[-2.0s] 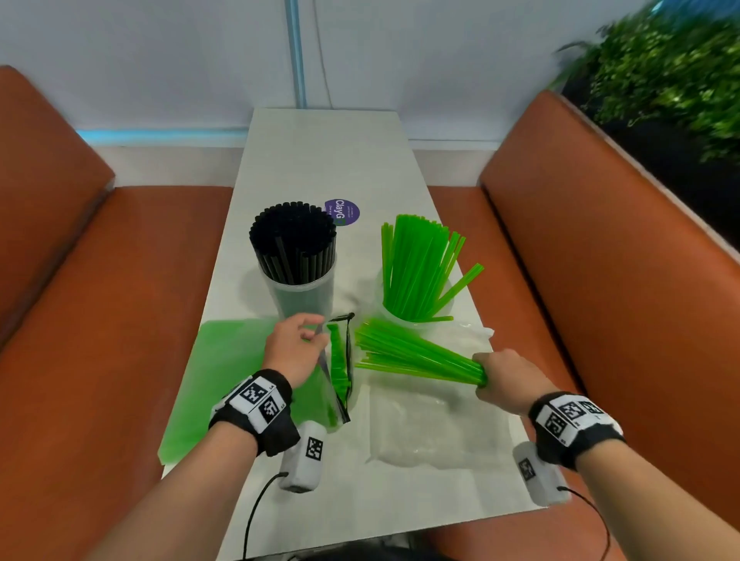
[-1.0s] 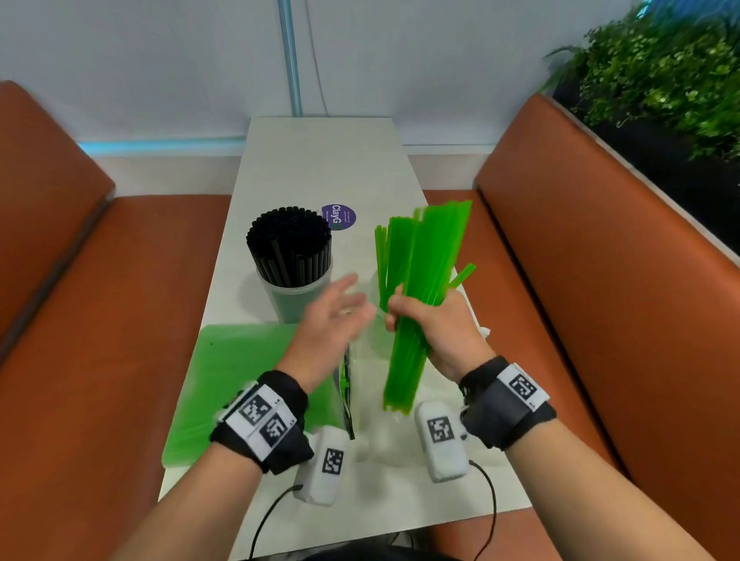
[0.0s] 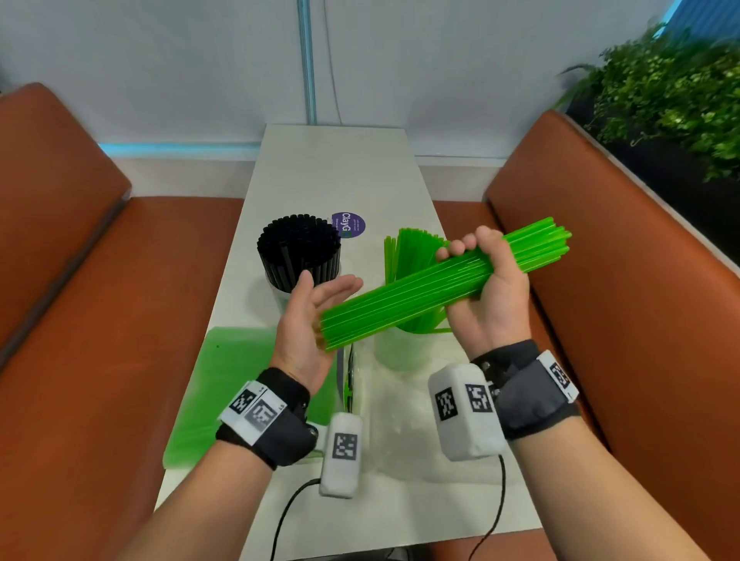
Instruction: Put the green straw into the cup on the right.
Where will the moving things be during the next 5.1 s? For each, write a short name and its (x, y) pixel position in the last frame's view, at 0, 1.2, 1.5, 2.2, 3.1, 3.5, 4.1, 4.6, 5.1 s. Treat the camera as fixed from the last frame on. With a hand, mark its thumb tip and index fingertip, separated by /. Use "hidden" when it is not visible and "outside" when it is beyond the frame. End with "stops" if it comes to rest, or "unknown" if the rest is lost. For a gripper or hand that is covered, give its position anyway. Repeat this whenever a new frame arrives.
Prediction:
plastic zip bag of green straws: (240, 377) (240, 377) (240, 377) (240, 377) (245, 379) (222, 386) (210, 382) (215, 382) (241, 375)
left hand: (307, 273)/(354, 280) (383, 353)/(397, 315) (379, 355)/(398, 315) (354, 321)/(370, 316) (340, 370)/(331, 338) (335, 366)/(326, 333) (334, 363)/(325, 331) (334, 362)/(326, 331) (336, 355)/(331, 334)
right hand: (468, 230)/(478, 239) (409, 290)/(417, 270) (426, 333)/(464, 259) (408, 246)/(434, 199) (341, 378)/(342, 385) (318, 393)/(312, 390) (328, 387)/(329, 382) (337, 381)/(339, 380) (438, 386)/(433, 381)

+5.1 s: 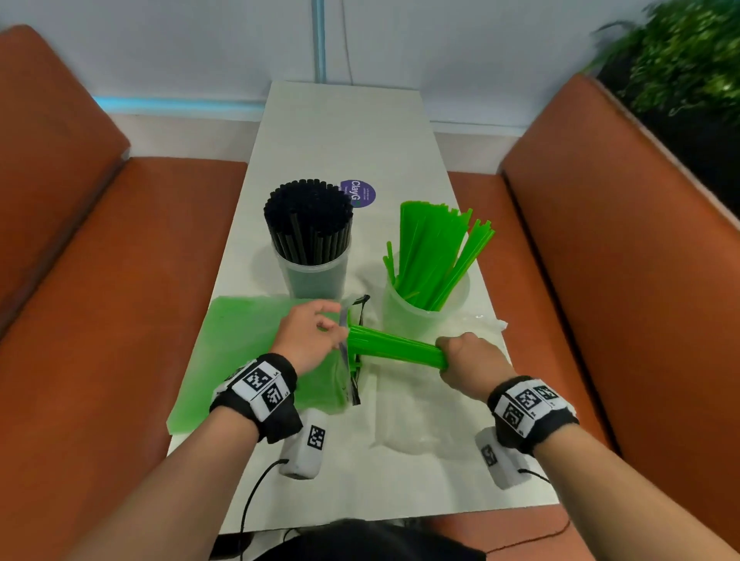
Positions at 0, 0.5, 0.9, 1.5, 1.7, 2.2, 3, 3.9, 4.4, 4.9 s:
bundle of green straws: (391, 346) (441, 334) (426, 332) (480, 274) (489, 236) (491, 250) (543, 241) hidden hidden hidden
plastic zip bag of green straws: (251, 350) (272, 355) stops
left hand: (346, 329)/(341, 308) (321, 276)/(332, 281) (367, 273)/(387, 283) (428, 294)/(423, 271) (465, 335)/(451, 303) (323, 245)/(364, 252) (399, 338)/(425, 318) (399, 332)/(413, 291) (402, 329)/(412, 293) (406, 334)/(407, 289)
right hand: (449, 364)/(444, 358) (510, 362)/(503, 363) (469, 351)/(465, 348) (443, 271)/(448, 269) (438, 237)/(449, 232) (532, 183)/(541, 198) (554, 191)/(566, 198) (407, 272)/(427, 194) (382, 283)/(375, 229) (411, 204)/(414, 207)

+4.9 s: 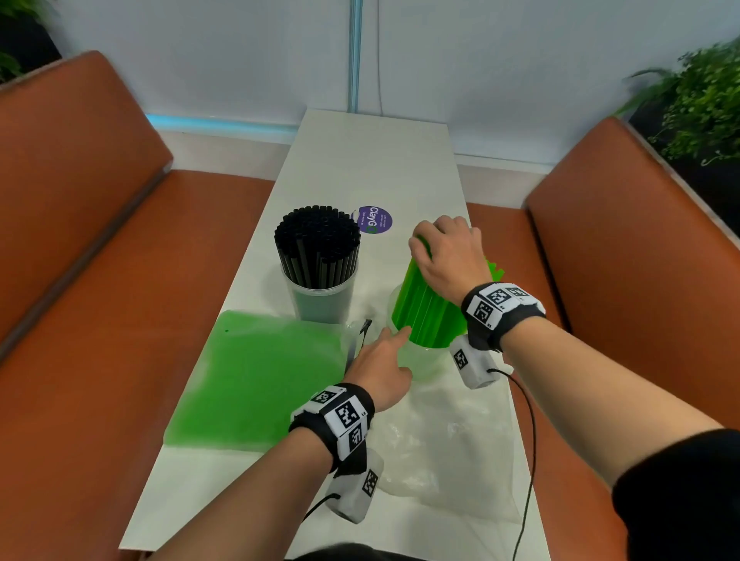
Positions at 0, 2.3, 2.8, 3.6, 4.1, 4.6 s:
bundle of green straws: hidden hidden (353, 388) (408, 364) (434, 347) (465, 310)
plastic zip bag of green straws: (261, 379) (214, 374) (223, 376) stops
left hand: (400, 368)/(407, 322) (336, 364)/(336, 339) (329, 358)/(331, 335) (345, 283)/(367, 287) (343, 271)/(372, 275) (404, 388)/(409, 375)
right hand: (416, 238)/(420, 242) (339, 400)/(330, 391) (369, 399)/(367, 389) (445, 409)/(446, 400) (400, 343)/(409, 347) (460, 262)/(467, 266)

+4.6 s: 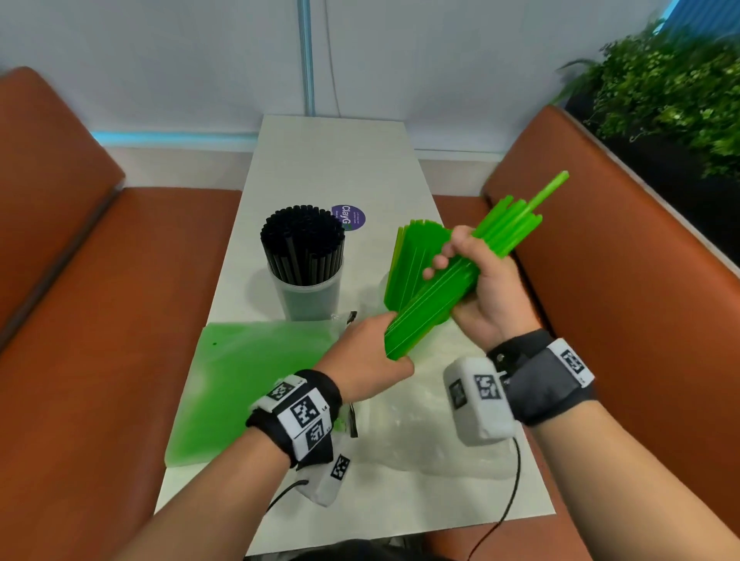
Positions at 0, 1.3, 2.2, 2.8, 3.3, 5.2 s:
bundle of green straws: (457, 281) (474, 341) (491, 238) (450, 281) hidden hidden
plastic zip bag of green straws: (247, 383) (247, 383) (247, 383) (247, 383) (247, 383) (208, 394)
left hand: (410, 361)/(412, 348) (384, 247)/(405, 246) (398, 348)/(396, 302) (388, 354)/(403, 312) (388, 349)/(403, 309) (334, 351)/(329, 323)
right hand: (448, 238)/(455, 240) (362, 330)/(363, 314) (506, 169)/(519, 176) (437, 259)/(444, 258) (404, 241)/(408, 215) (323, 380)/(316, 387)

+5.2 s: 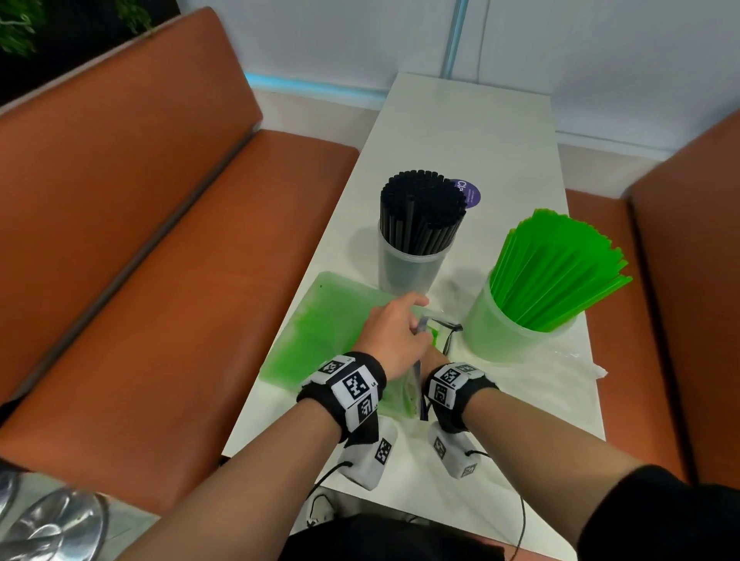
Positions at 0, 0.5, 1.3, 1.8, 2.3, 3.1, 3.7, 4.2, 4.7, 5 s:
bundle of green straws: hidden hidden (517, 346) (499, 318) (544, 319) (596, 269) (606, 263) (678, 264) (589, 288) hidden
plastic zip bag of green straws: (330, 335) (339, 334) (377, 325) stops
left hand: (428, 327)/(429, 298) (426, 329)/(427, 300) (417, 259)/(420, 271) (447, 230)/(466, 238) (477, 229)/(492, 230) (526, 339)/(521, 308) (457, 235)/(497, 255) (502, 343)/(520, 301) (493, 346)/(510, 306) (496, 343)/(511, 305)
right hand: (405, 351)/(396, 356) (420, 357)/(420, 349) (572, 395)/(574, 391) (534, 350)/(530, 343) (507, 298)/(515, 297) (638, 199)/(650, 207) (687, 195)/(699, 201) (725, 199)/outside (576, 263)/(611, 263) (573, 249)/(629, 209)

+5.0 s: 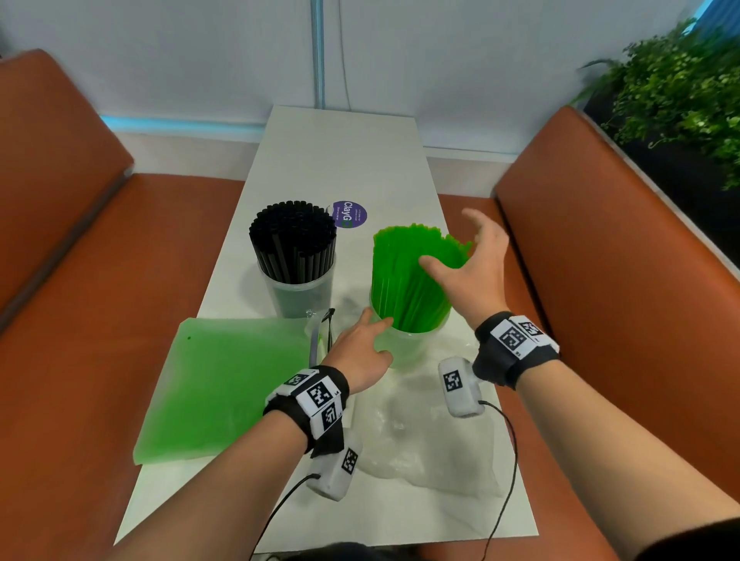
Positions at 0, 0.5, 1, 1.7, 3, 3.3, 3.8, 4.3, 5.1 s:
bundle of green straws: hidden hidden hidden hidden hidden hidden (333, 378) (394, 359) (374, 335)
plastic zip bag of green straws: (229, 384) (229, 384) (220, 377) (207, 383) (199, 385) (199, 384) (198, 378) stops
left hand: (383, 353)/(393, 314) (384, 353)/(391, 316) (325, 344)/(317, 321) (306, 358)/(307, 324) (305, 361)/(305, 330) (307, 362)/(305, 331) (302, 358)/(300, 331) (293, 301)/(302, 304) (345, 269)/(368, 283)
right hand: (424, 255)/(457, 215) (400, 249)/(394, 226) (339, 297)/(327, 300) (307, 382)/(301, 392) (315, 374)/(322, 372) (323, 385)/(320, 382) (383, 383)/(378, 378) (452, 391)/(448, 390) (371, 360)/(374, 353)

